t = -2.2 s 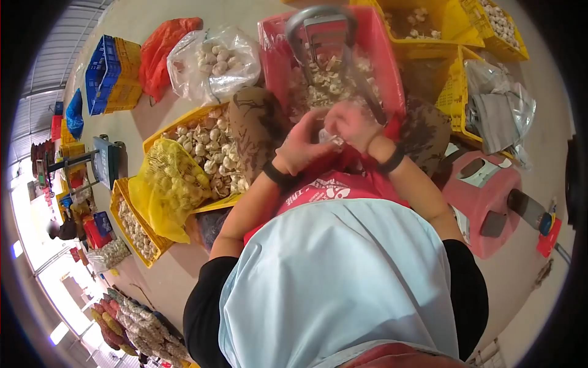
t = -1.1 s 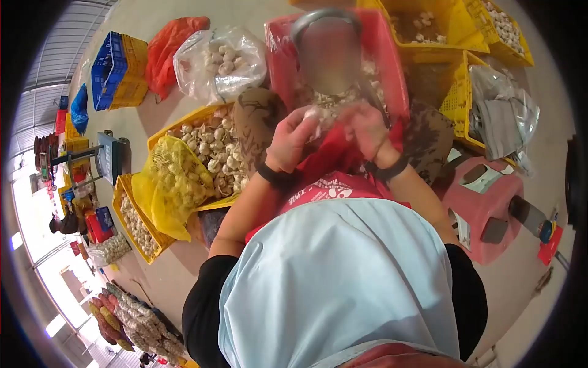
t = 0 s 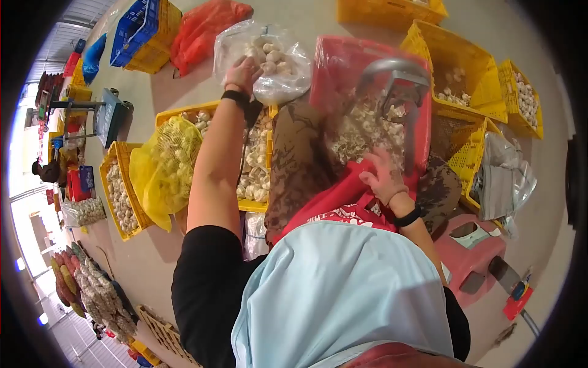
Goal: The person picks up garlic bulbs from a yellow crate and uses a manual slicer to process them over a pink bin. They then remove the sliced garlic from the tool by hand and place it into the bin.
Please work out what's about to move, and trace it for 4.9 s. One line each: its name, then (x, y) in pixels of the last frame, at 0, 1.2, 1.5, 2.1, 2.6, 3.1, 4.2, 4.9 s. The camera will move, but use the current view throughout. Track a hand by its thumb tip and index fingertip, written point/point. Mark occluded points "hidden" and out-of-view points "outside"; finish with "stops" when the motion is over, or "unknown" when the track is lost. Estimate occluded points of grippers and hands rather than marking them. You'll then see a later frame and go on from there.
white garlic bulb: hidden (256, 121) (330, 130) (494, 100) hidden hidden hidden hidden
white garlic bulb: hidden hidden hidden hidden (250, 129) (305, 127) hidden (423, 159)
left hand: (249, 59)/(251, 56) (243, 124)/(249, 104) (308, 114)/(334, 106) (248, 133)/(248, 126) (248, 128)/(252, 121) (289, 121)/(316, 116) (243, 161)/(239, 149) (258, 166)/(256, 156)
right hand: (364, 175)/(369, 155) (382, 168)/(384, 152) (395, 178)/(401, 162) (509, 124)/(499, 110) (439, 144)/(437, 129) (394, 166)/(411, 144) (407, 158)/(389, 134) (432, 153)/(424, 143)

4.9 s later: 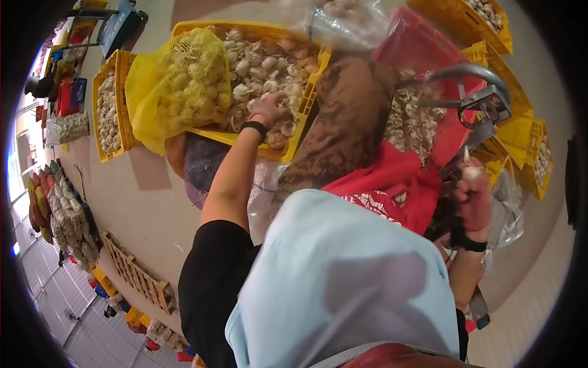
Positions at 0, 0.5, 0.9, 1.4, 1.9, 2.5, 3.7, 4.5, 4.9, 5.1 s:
white garlic bulb: hidden (293, 87) (402, 136) (426, 137) (424, 141) (431, 156) (450, 133) (444, 119) (438, 140) (428, 146)
left hand: (283, 108)/(284, 96) (287, 91)/(287, 76) (392, 128)/(391, 107) (413, 137)/(416, 116) (423, 143)/(422, 118) (432, 166)/(436, 145) (454, 144)/(454, 129) (453, 128)/(445, 116) (444, 126)/(441, 131) (434, 122)/(432, 135)
right hand: (483, 172)/(476, 158) (492, 163)/(499, 148) (394, 150)/(411, 112) (450, 143)/(414, 134) (428, 161)/(421, 139) (445, 150)/(443, 136) (469, 179)/(466, 166) (457, 168)/(458, 154) (458, 165)/(484, 156) (432, 158)/(440, 149)

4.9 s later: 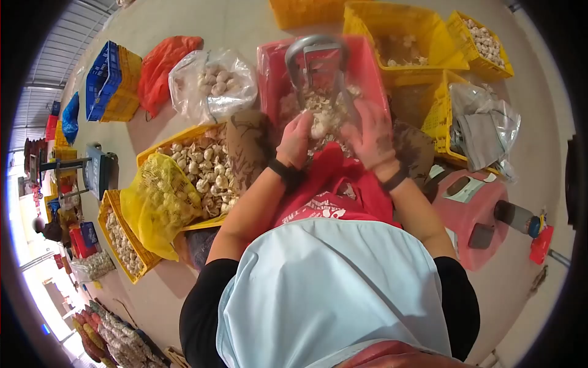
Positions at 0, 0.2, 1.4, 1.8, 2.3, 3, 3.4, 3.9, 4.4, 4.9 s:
white garlic bulb: (321, 123) (313, 135) (323, 134) (322, 126) (317, 131) (320, 126) (313, 131) (320, 120) (324, 106) (325, 105)
left hand: (311, 111)/(321, 115) (303, 115)/(316, 124) (327, 150)/(319, 118) (317, 136)/(317, 122) (325, 148)/(316, 118) (322, 145)/(314, 117) (314, 147)/(309, 119) (326, 130)/(323, 105) (329, 112)/(330, 104) (328, 111)/(331, 103)
right hand: (349, 126)/(360, 99) (320, 141)/(318, 130) (338, 130)/(331, 131) (330, 132)/(324, 113) (326, 132)/(318, 124) (322, 120)/(320, 116) (336, 137)/(329, 133) (356, 136)/(363, 114) (364, 138)/(367, 120) (352, 133)/(357, 116)

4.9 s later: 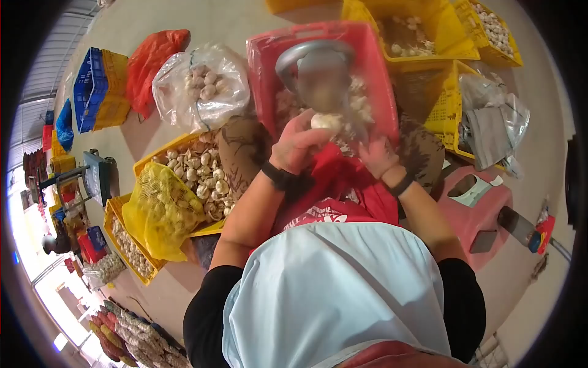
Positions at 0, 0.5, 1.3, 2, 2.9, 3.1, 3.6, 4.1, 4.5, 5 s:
white garlic bulb: (326, 123) (319, 165) (317, 186) (313, 184) (306, 179) (313, 184) (450, 76) hidden hidden hidden
left hand: (329, 133)/(332, 118) (314, 174)/(328, 141) (321, 177)/(324, 164) (314, 174)/(320, 158) (314, 185)/(295, 148) (321, 184)/(310, 154) (190, 191)/(192, 188) (224, 182)/(212, 176) (176, 180)/(183, 166) (175, 179)/(186, 159)
right hand: (356, 144)/(361, 124) (337, 161)/(328, 156) (322, 169)/(313, 158) (323, 195)/(316, 178) (314, 188)/(311, 173) (312, 193)/(310, 174) (468, 96)/(449, 82) (415, 118)/(399, 109) (379, 157)/(381, 109) (338, 326)/(329, 325)

